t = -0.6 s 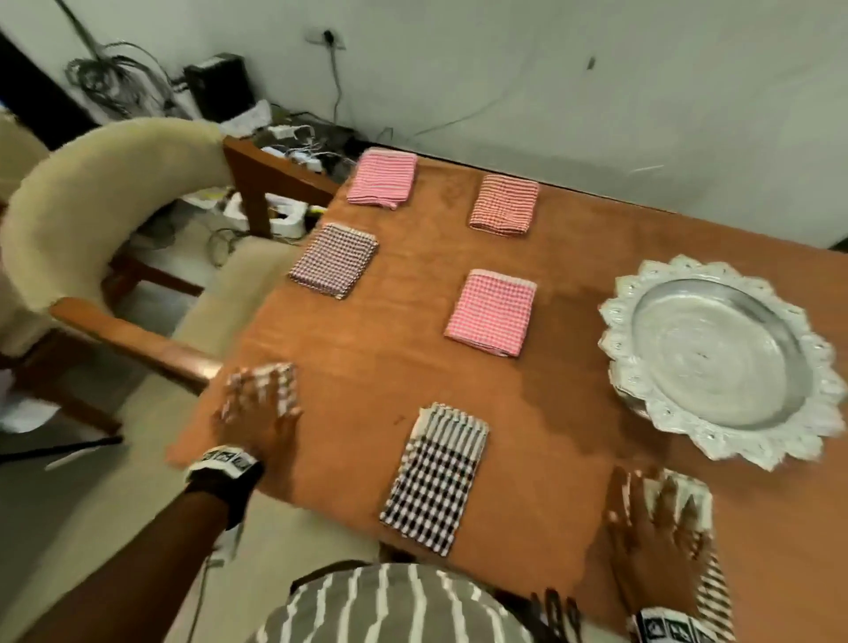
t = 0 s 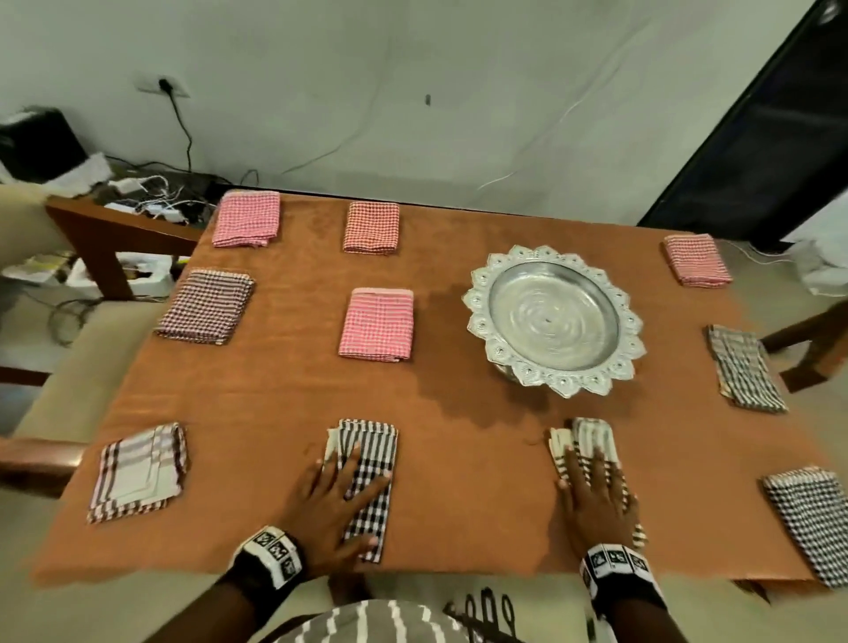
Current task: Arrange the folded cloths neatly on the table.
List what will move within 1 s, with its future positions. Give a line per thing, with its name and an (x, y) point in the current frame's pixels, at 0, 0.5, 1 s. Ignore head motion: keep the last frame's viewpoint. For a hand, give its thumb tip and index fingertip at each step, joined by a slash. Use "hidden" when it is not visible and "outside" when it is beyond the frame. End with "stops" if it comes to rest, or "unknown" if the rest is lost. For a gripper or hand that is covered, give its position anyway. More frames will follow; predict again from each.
left hand: (374, 541)/(378, 481) (418, 523)/(408, 463) (401, 555)/(392, 505)
right hand: (562, 482)/(572, 447) (578, 484)/(590, 451) (537, 536)/(533, 494)

